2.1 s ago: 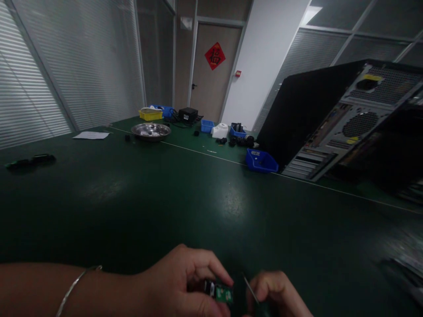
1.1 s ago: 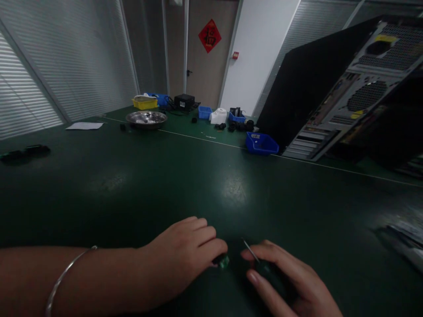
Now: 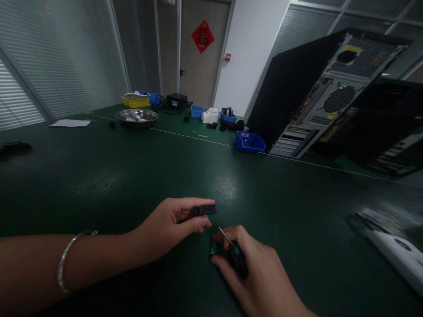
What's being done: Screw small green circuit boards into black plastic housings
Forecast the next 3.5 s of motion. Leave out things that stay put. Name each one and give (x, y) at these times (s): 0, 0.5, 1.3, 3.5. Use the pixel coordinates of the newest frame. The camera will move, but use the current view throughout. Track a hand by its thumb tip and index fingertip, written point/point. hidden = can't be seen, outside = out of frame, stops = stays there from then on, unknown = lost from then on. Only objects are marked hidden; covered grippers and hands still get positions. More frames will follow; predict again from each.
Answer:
green-handled screwdriver: (235, 253) (266, 246) (267, 276) (262, 271)
black plastic housing: (204, 210) (204, 208) (205, 211) (215, 250)
small green circuit board: (213, 248) (228, 249) (223, 267) (222, 255)
left hand: (208, 224)/(216, 203) (206, 217)/(214, 200) (206, 218)/(215, 206) (219, 274)/(235, 236)
right hand: (220, 260)/(219, 249) (233, 253)/(249, 249) (231, 281)/(250, 277) (227, 269)/(243, 267)

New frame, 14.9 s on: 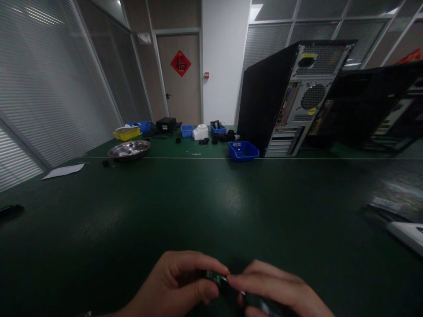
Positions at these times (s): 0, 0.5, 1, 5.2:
black plastic housing: (211, 279) (213, 286) (213, 297) (232, 283)
small green circuit board: (215, 278) (215, 280) (242, 292) hidden
left hand: (222, 293)/(229, 276) (220, 292)/(222, 283) outside/(236, 290) outside/(247, 292)

